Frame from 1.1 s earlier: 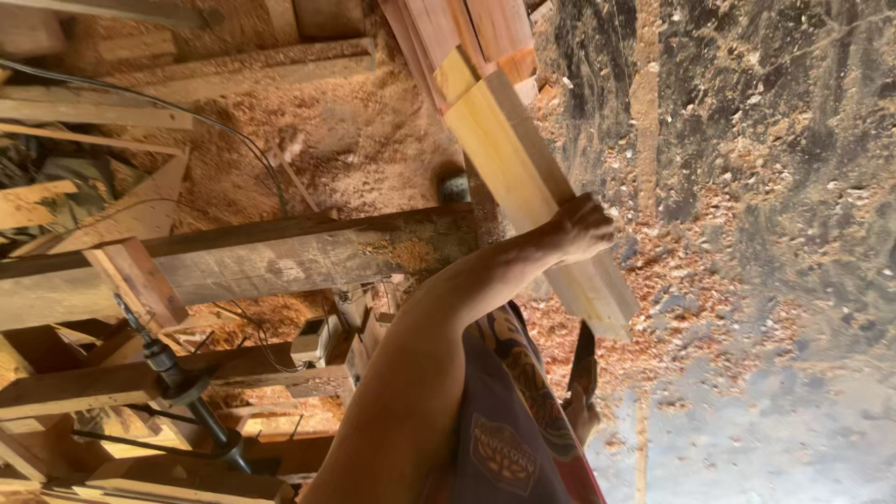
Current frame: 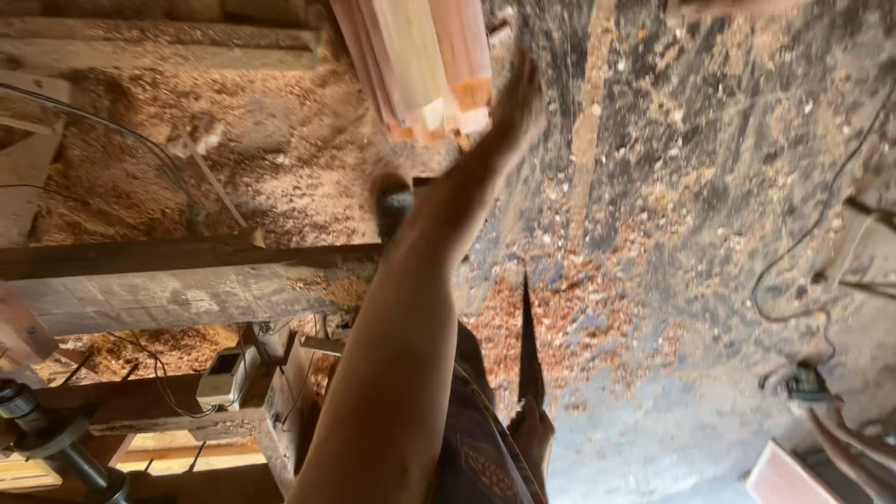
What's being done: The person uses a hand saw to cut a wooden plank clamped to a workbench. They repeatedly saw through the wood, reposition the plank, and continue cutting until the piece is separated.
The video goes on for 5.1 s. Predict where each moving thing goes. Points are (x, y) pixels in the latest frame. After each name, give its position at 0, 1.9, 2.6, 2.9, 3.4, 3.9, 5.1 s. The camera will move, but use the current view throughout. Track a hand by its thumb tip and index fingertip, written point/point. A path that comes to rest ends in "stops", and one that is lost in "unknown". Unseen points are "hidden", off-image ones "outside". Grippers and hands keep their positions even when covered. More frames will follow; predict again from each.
hand saw with orange handle: (529, 350) (633, 100) (610, 137) (599, 153) (582, 181) (646, 254) (586, 325)
orange-brown wooden plank with tenon ends: hidden hidden (604, 119) (572, 138) (530, 200) (550, 224) (334, 270)
right hand: (535, 399)/(520, 425) (616, 162)/(616, 170) (628, 154)/(631, 137) (584, 179)/(587, 161) (596, 219)/(603, 203) (634, 335)/(656, 302) (557, 384)/(565, 398)

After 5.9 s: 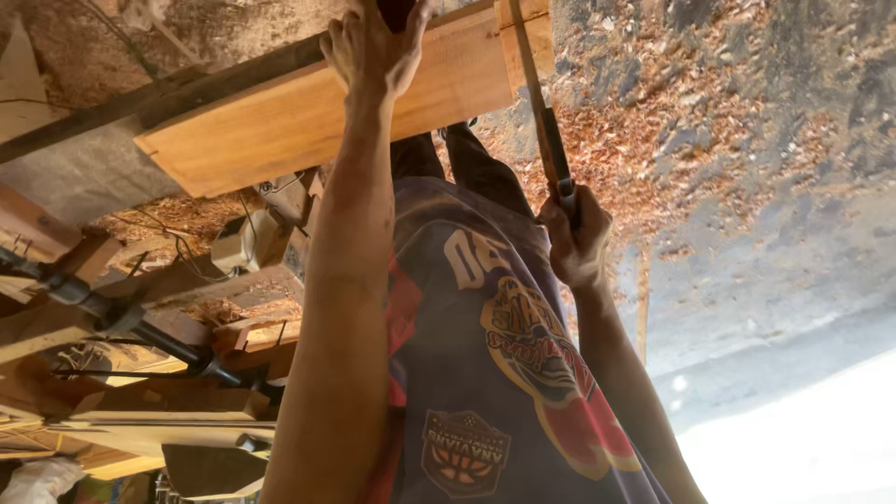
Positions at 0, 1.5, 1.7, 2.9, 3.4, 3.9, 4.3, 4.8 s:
hand saw with orange handle: (540, 105) (533, 133) (537, 143) (555, 124) (541, 77) (531, 75) (525, 89) (528, 81)
orange-brown wooden plank with tenon ends: (343, 105) (329, 81) (334, 89) (348, 96) (333, 94) (319, 91) (307, 89) (305, 85)
left hand: outside (434, 72)/(384, 17) (418, 75)/(383, 34) (481, 54)/(481, 38) unknown
right hand: (560, 199)/(558, 212) (549, 235)/(549, 250) (552, 241)/(551, 255) (570, 240)/(561, 249) (548, 140)/(541, 151) (534, 134)/(531, 154) (531, 175)/(531, 194) (540, 182)/(537, 202)

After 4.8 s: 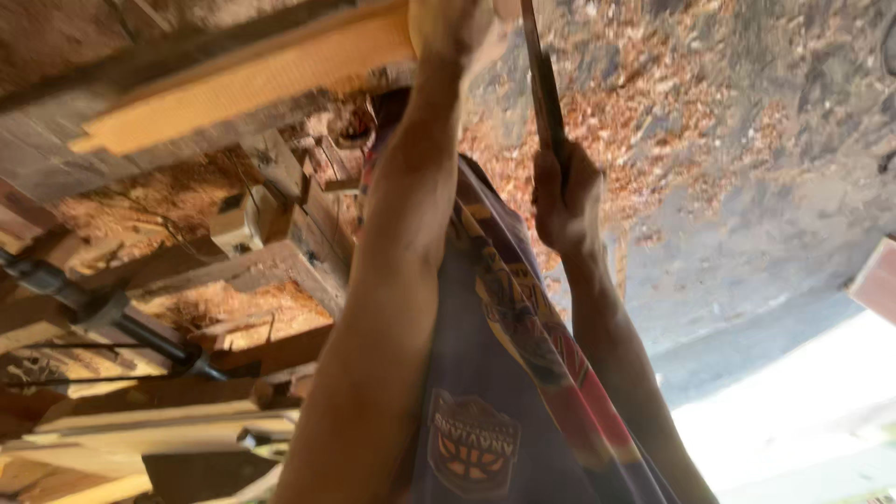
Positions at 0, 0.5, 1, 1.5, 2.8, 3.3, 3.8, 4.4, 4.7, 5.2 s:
hand saw with orange handle: (540, 70) (539, 71) (541, 110) (541, 132) (530, 52) (544, 29) (534, 20) (508, 5) (516, 25) (503, 1)
orange-brown wooden plank with tenon ends: (294, 67) (314, 72) (301, 61) (305, 70) (335, 84) (345, 87) (361, 78) (347, 70) (351, 55) (326, 64)
left hand: (494, 27)/outside (499, 30)/outside (494, 12)/outside (484, 17)/outside (386, 92)/(353, 39) (410, 45)/outside (405, 39)/(366, 19) outside outside outside
right hand: (550, 176)/(545, 197) (544, 163)/(545, 179) (558, 203)/(560, 214) (554, 225)/(559, 228) (536, 122)/(539, 143) (542, 43)/(537, 76) (537, 62)/(531, 88) (515, 75)/(514, 90) (538, 119)/(532, 142) (532, 112)/(530, 139)

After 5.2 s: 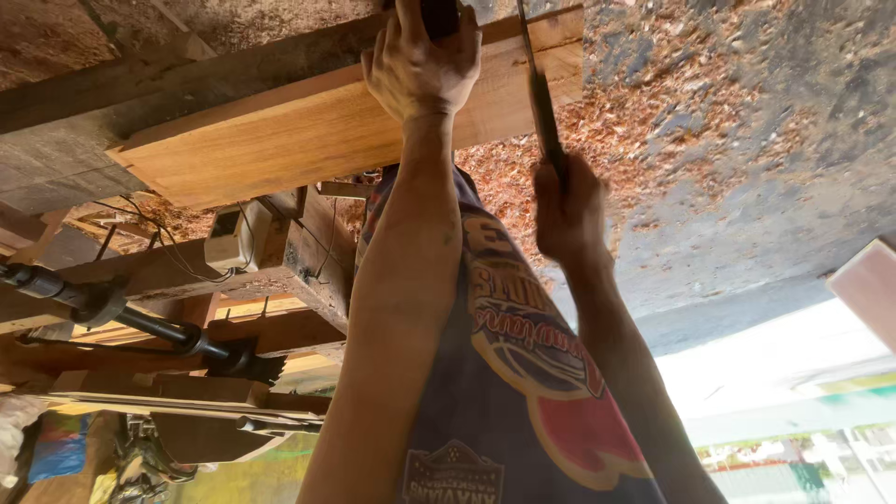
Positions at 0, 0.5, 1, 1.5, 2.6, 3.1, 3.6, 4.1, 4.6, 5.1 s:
hand saw with orange handle: (536, 77) (529, 40) (536, 43) (537, 53) (525, 148) (530, 147) outside (623, 51) (660, 144) (643, 167)
orange-brown wooden plank with tenon ends: (350, 123) (352, 122) (362, 91) (371, 98) (354, 119) (353, 117) (340, 104) (379, 98) (387, 79) outside
left hand: (459, 7)/outside (456, 6)/outside (458, 9)/outside (450, 13)/outside (423, 18)/outside (426, 16)/outside (439, 11)/outside (394, 113)/(345, 36) (372, 131)/(318, 89) outside
right hand: (558, 191)/(553, 212) (535, 135)/(536, 161) (546, 156)/(545, 179) (548, 192)/(551, 198) (546, 277)/(560, 272) (540, 252)/(553, 255) outside/(577, 26) (596, 148)/(594, 161) (612, 217)/(607, 230) (613, 215)/(607, 234)

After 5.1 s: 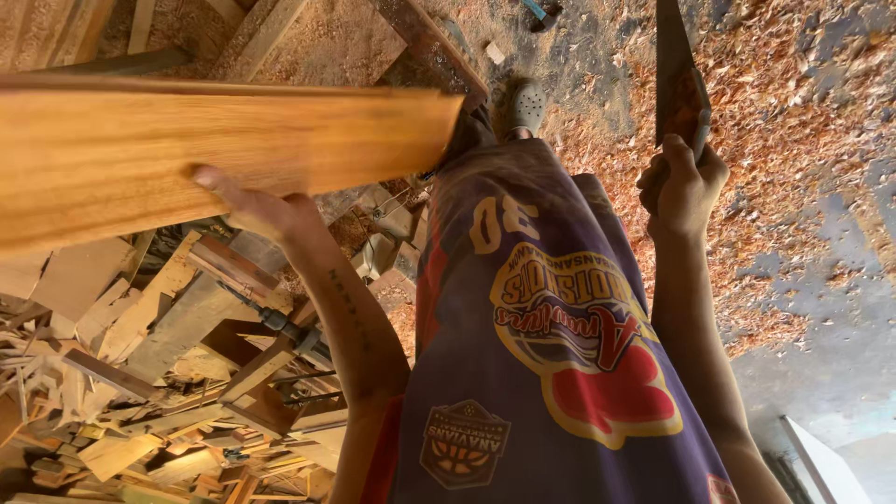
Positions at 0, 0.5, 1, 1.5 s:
hand saw with orange handle: (678, 77) (653, 72) (620, 85) (635, 89)
orange-brown wooden plank with tenon ends: (210, 154) (394, 109) (406, 122) (402, 132)
left hand: (205, 179)/(206, 180) (342, 159)/(363, 165) (404, 159)/(371, 107) (383, 183)/(366, 124)
right hand: (670, 141)/(667, 163) (655, 142)/(652, 165) (631, 149)/(634, 163) (639, 148)/(640, 162)

